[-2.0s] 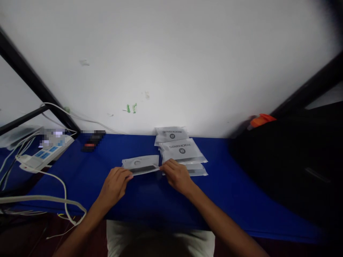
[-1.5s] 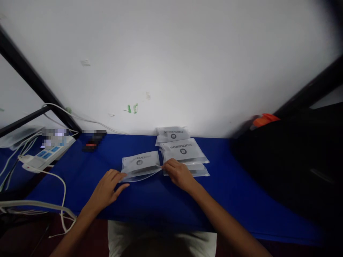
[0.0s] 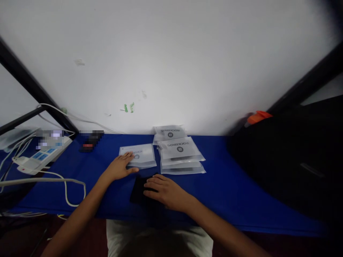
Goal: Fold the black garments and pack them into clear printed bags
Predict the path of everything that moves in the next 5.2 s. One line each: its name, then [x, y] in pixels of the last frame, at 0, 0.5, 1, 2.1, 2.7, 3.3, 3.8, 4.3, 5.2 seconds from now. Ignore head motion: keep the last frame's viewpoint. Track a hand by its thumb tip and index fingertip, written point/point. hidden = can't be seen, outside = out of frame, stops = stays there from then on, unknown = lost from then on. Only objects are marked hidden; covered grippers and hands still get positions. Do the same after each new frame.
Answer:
clear printed zip bag: [138, 156] [143, 142] [140, 141] stops
black garment: [148, 191] [158, 192] [151, 192] [153, 187] [155, 189] [157, 182] [154, 176] [155, 188] [140, 184]
left hand: [134, 166]/[135, 157] [142, 144]/[143, 140] [151, 196]/[158, 171] [128, 175]/[129, 169] [146, 198]/[146, 181] [139, 160]/[142, 157] [147, 182]/[148, 172] [142, 218]/[142, 204] [135, 194]/[137, 171]
right hand: [155, 197]/[143, 195] [169, 186]/[165, 185] [157, 194]/[149, 189] [184, 193]/[181, 185] [195, 191]/[191, 189] [190, 164]/[187, 162] [177, 181]/[173, 176] [187, 213]/[187, 208] [185, 168]/[183, 154]

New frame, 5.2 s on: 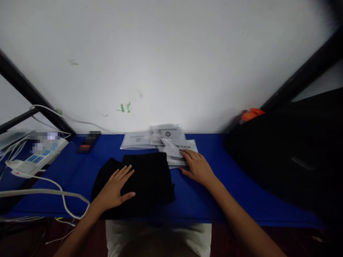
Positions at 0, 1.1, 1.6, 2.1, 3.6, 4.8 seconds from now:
clear printed zip bag: [181, 151] [210, 160] [175, 163] [149, 165] [155, 166] [155, 162]
clear printed zip bag: [178, 163] [199, 161] stops
left hand: [133, 193]/[134, 171] [164, 206]/[162, 176] [167, 181]/[165, 170] [151, 174]/[154, 173] [146, 180]/[141, 179] [147, 164]/[149, 165]
right hand: [182, 166]/[180, 153] [212, 169]/[212, 165] [185, 169]/[177, 163] [171, 174]/[163, 169] [189, 172]/[176, 162] [158, 178]/[150, 166]

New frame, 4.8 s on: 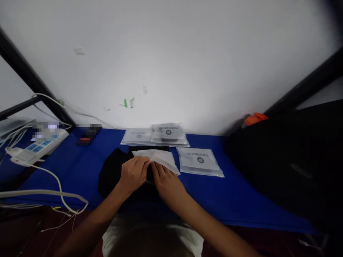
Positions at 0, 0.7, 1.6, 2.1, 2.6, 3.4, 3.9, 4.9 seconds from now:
clear printed zip bag: [157, 159] [151, 160] [150, 149] [140, 135] stops
black garment: [153, 171] [152, 178] [181, 187] [168, 177] [161, 175] [157, 172] [141, 171] [147, 169]
left hand: [149, 161]/[150, 162] [139, 179]/[156, 166] [131, 150]/[136, 146] [133, 142]/[136, 142] [164, 185]/[165, 159] [148, 168]/[148, 155] [109, 163]/[105, 152] [134, 164]/[135, 160]
right hand: [158, 175]/[150, 162] [158, 182]/[154, 175] [184, 191]/[179, 187] [180, 184]/[168, 180] [173, 175]/[160, 166] [178, 176]/[167, 176] [183, 173]/[171, 172] [165, 164]/[162, 160]

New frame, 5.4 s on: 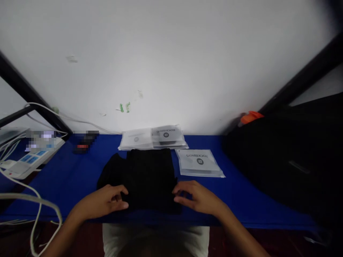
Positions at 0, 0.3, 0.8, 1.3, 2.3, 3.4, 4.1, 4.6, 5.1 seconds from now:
clear printed zip bag: [199, 162] [198, 160] [182, 156] [164, 172] [166, 174] [164, 176] [134, 140] [131, 140] [131, 140]
black garment: [145, 180] [145, 181] [155, 184] [158, 198] [158, 198] [158, 198] [158, 198] [158, 198] hidden
black garment: hidden hidden hidden [164, 178] [166, 183] [181, 196] [169, 184] [161, 182] [159, 181]
left hand: [127, 202]/[129, 196] [130, 193]/[128, 170] [147, 196]/[142, 171] [147, 194]/[140, 168] [153, 191]/[150, 188] [160, 197]/[165, 190] [131, 143]/[130, 141] [165, 192]/[163, 160] [143, 184]/[149, 170]
right hand: [177, 198]/[174, 196] [204, 172]/[191, 156] [188, 165]/[182, 155] [186, 183]/[178, 175] [192, 183]/[182, 182] [190, 197]/[178, 186] [185, 188]/[166, 182] [177, 188]/[161, 180] [180, 182]/[172, 184]

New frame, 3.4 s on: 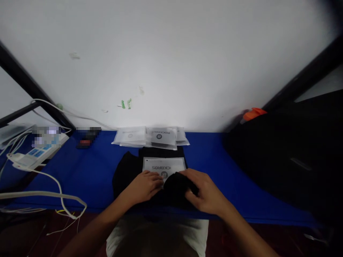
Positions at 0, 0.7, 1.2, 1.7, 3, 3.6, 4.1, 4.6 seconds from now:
clear printed zip bag: [163, 171] [135, 136] stops
black garment: [179, 188] [169, 179] [160, 175] [159, 175] [156, 172] [156, 175] [158, 183] [158, 183]
left hand: [160, 191]/[165, 185] [133, 139]/[132, 137] [165, 186]/[163, 155] [143, 179]/[149, 165] [138, 145]/[139, 143] [140, 172]/[138, 172] [142, 181]/[144, 175] [146, 192]/[147, 170]
right hand: [189, 191]/[177, 180] [184, 183]/[165, 177] [177, 183]/[161, 174] [180, 177]/[172, 179] [187, 149]/[185, 147] [178, 177]/[181, 177] [177, 144]/[180, 142] [178, 134]/[183, 132]

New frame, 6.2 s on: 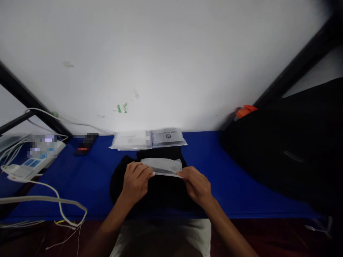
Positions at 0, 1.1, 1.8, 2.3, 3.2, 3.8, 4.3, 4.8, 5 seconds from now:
clear printed zip bag: [161, 168] [162, 162] [162, 161] [162, 169] [134, 138] [141, 139] stops
black garment: [163, 171] [164, 175] [158, 172] [180, 189] [180, 186] [163, 174] [164, 177] [155, 173] [155, 173]
left hand: [150, 171]/[153, 172] [153, 171]/[153, 173] [145, 165]/[151, 155] [153, 184]/[160, 178] [123, 146]/[115, 136] [167, 185]/[165, 157] [143, 174]/[151, 164] [117, 166]/[115, 156] [124, 164]/[126, 153]
right hand: [186, 176]/[176, 174] [181, 183]/[170, 178] [165, 178]/[154, 168] [187, 186]/[180, 181] [186, 187]/[180, 183] [177, 181]/[165, 175] [196, 182]/[188, 180] [205, 182]/[193, 181] [196, 172]/[187, 173]

